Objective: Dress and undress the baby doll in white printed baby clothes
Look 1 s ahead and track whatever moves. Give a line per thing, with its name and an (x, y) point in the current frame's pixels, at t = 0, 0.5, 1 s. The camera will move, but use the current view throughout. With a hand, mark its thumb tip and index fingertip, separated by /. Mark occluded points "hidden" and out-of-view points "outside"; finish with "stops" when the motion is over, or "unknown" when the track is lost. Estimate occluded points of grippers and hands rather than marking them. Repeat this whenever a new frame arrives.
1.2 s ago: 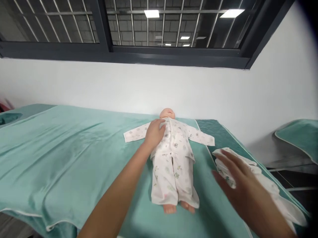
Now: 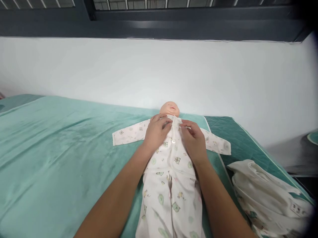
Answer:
right hand: (184, 128)/(181, 126) (181, 133)/(176, 130) (179, 133)/(173, 129)

